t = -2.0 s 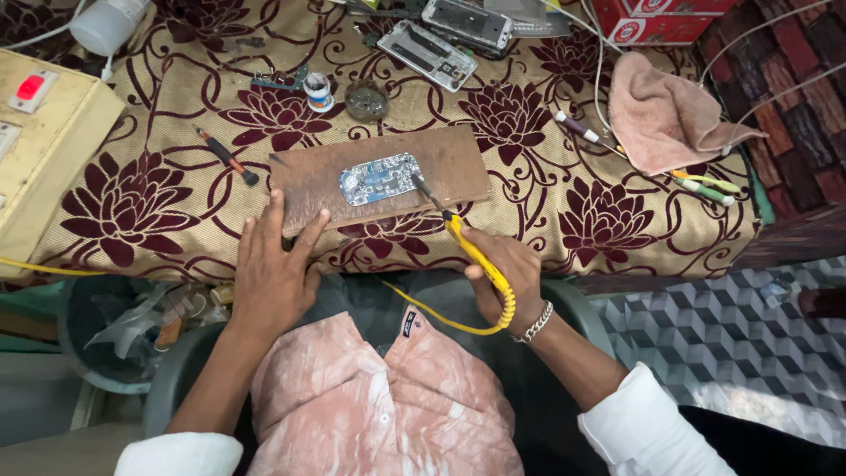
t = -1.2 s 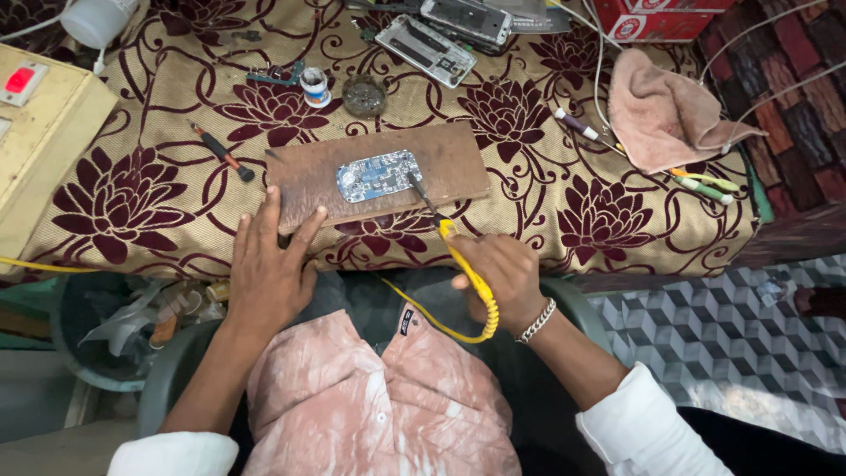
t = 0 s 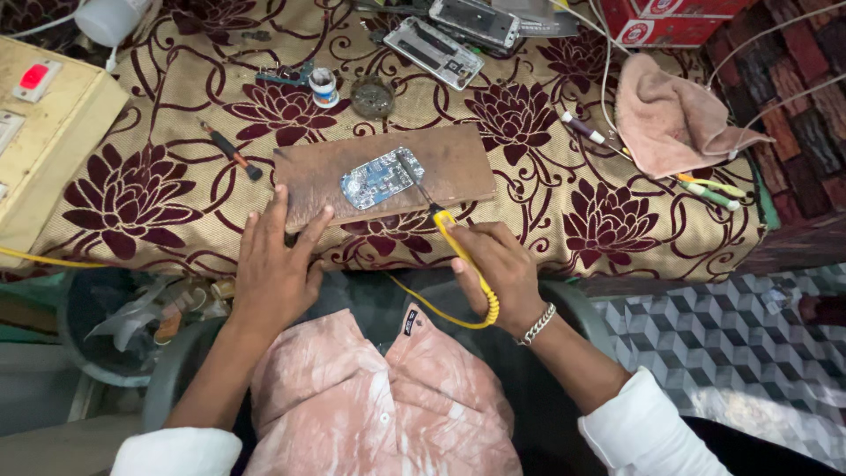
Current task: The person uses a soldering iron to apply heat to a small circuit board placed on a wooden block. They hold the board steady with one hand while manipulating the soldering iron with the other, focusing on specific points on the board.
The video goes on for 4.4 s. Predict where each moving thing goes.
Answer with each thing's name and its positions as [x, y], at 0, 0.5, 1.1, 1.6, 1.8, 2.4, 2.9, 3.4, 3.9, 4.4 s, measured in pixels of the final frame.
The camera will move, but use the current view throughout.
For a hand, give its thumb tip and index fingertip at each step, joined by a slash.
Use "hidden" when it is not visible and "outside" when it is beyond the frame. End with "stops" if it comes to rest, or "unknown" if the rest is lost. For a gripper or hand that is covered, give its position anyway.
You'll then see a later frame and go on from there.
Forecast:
yellow soldering iron: [448, 233] [446, 227] [458, 215] [450, 222] [449, 221] [448, 224] [447, 224] [449, 223] [463, 221] [474, 211]
right hand: [456, 256]/[452, 226] [456, 249]/[454, 215] [484, 225]/[464, 228] [467, 237]/[461, 221] [465, 238]/[460, 223] [461, 247]/[460, 225] [459, 246]/[463, 220] [459, 247]/[465, 220] [471, 239]/[472, 220] [475, 232]/[487, 209]

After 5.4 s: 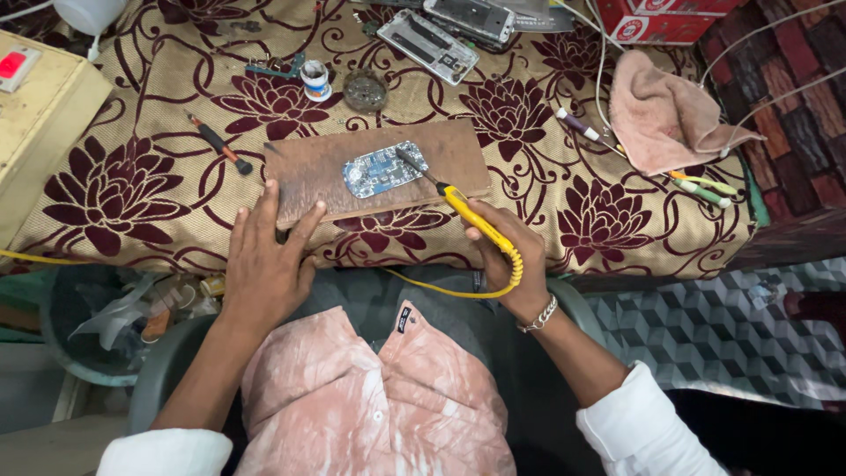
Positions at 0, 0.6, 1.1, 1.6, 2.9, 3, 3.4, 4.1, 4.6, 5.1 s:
yellow soldering iron: [460, 205] [461, 206] [457, 207] [437, 222] [437, 223] [437, 223] [437, 227] [452, 219] [457, 213] [458, 215]
small blue circuit board: [385, 169] [385, 169] [385, 169] [370, 194] stops
left hand: [313, 261]/[320, 203] [315, 260]/[322, 203] [313, 261]/[321, 203] [313, 261]/[332, 207] [309, 257]/[338, 205] stops
right hand: [465, 230]/[471, 201] [466, 230]/[471, 200] [465, 232]/[467, 203] [456, 254]/[450, 225] [457, 255]/[447, 229] [455, 257]/[447, 229] [454, 259]/[445, 232] [470, 242]/[461, 214] [479, 234]/[471, 208] [474, 237]/[468, 212]

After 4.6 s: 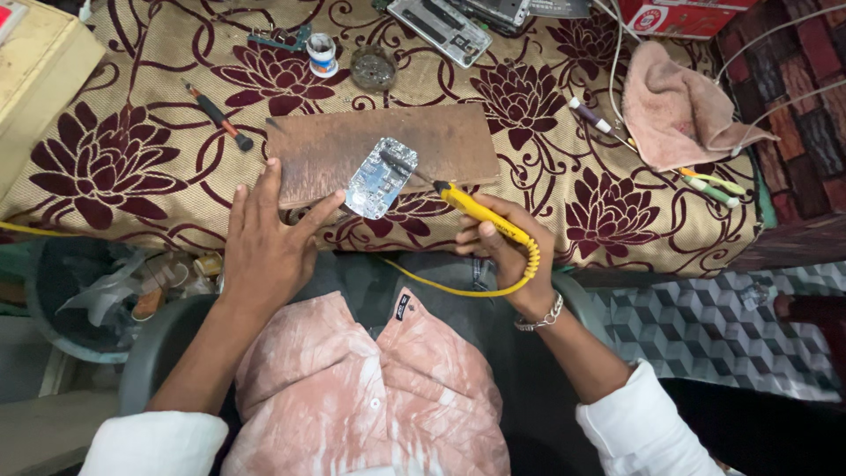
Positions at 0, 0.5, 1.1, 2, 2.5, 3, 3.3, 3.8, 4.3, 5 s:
yellow soldering iron: [461, 201] [462, 203] [461, 203] [457, 204] [478, 207] [472, 209] [466, 207] [461, 206] stops
right hand: [484, 223]/[476, 197] [478, 226]/[473, 200] [475, 232]/[472, 202] [481, 226]/[475, 200] [506, 221]/[497, 202] [498, 225]/[491, 205] [490, 227]/[486, 206] [483, 225]/[480, 206] stops

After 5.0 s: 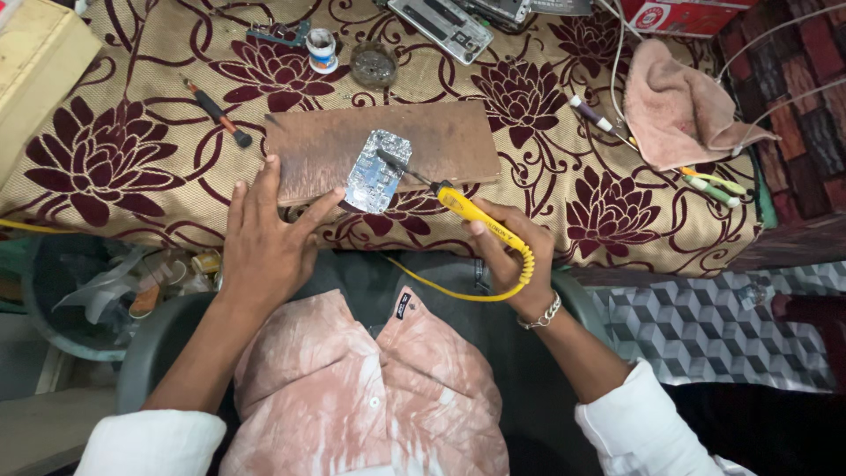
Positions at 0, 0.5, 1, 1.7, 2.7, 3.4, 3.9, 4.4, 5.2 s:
yellow soldering iron: [457, 204] [457, 204] [457, 204] [460, 197] [457, 204] [458, 195] [458, 196] [457, 195] [485, 187]
right hand: [478, 224]/[476, 203] [475, 226]/[475, 203] [474, 226]/[476, 202] [472, 221]/[478, 200] [471, 226]/[477, 202] [468, 222]/[475, 194] [468, 224]/[475, 196] [466, 223]/[472, 195] [514, 211]/[506, 188]

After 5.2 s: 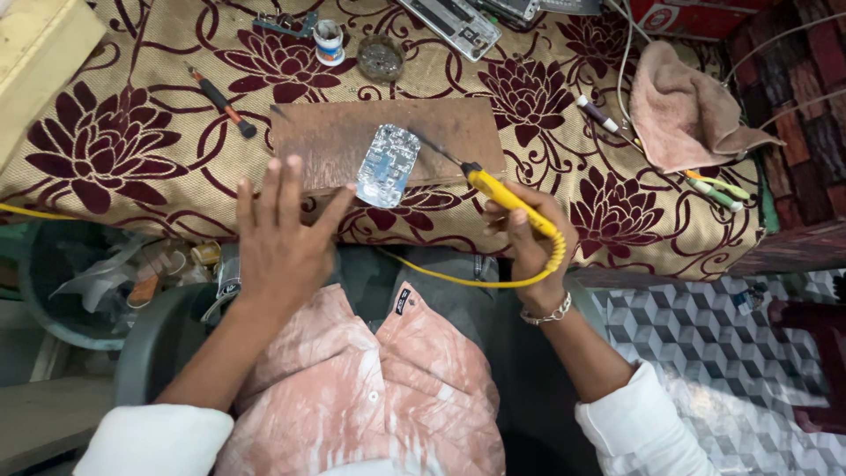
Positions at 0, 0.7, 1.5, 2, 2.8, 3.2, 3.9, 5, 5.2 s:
yellow soldering iron: [489, 185] [506, 176] [498, 179] [488, 181] [500, 178] [499, 178] [492, 179] [510, 180] [513, 181]
left hand: [321, 222]/[353, 182] [347, 242]/[385, 209] [347, 245]/[382, 200] stops
right hand: [517, 210]/[510, 187] [545, 184]/[527, 179] [531, 193]/[522, 181] [520, 196]/[510, 181] [533, 189]/[525, 180] [535, 188]/[525, 181] [523, 191]/[516, 181] [543, 187]/[536, 179] [548, 188]/[541, 180]

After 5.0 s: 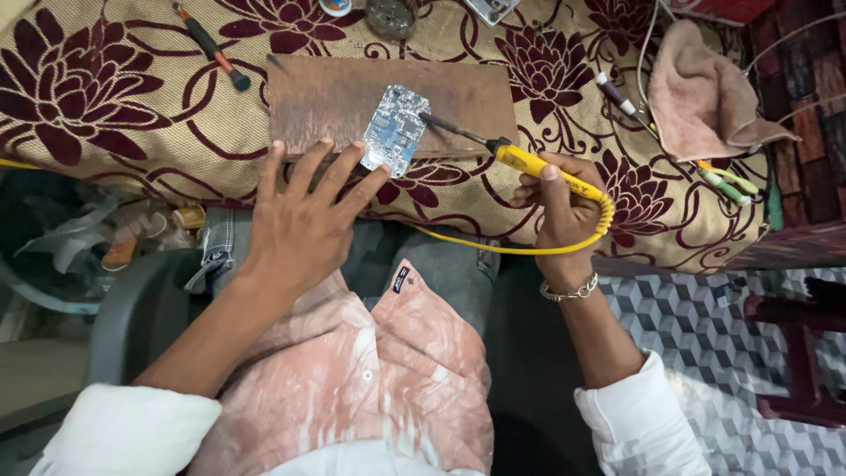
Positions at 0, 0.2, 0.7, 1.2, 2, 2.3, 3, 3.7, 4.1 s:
yellow soldering iron: [518, 159] [520, 159] [522, 161] [504, 159] [500, 160] [523, 157] [529, 165] [502, 174] [478, 172]
left hand: [343, 216]/[385, 168] [344, 218]/[385, 169] [344, 217]/[384, 170] [338, 210]/[385, 170] [343, 217]/[386, 170] [364, 203]/[400, 163] [350, 187]/[377, 137] [339, 199]/[382, 146] [348, 196]/[381, 143]
right hand: [552, 168]/[545, 160] [556, 169]/[549, 161] [555, 169]/[548, 161] [534, 173]/[528, 159] [528, 176]/[523, 160] [553, 168]/[546, 167] [553, 178]/[552, 171] [519, 185]/[528, 181] [486, 195]/[497, 182]

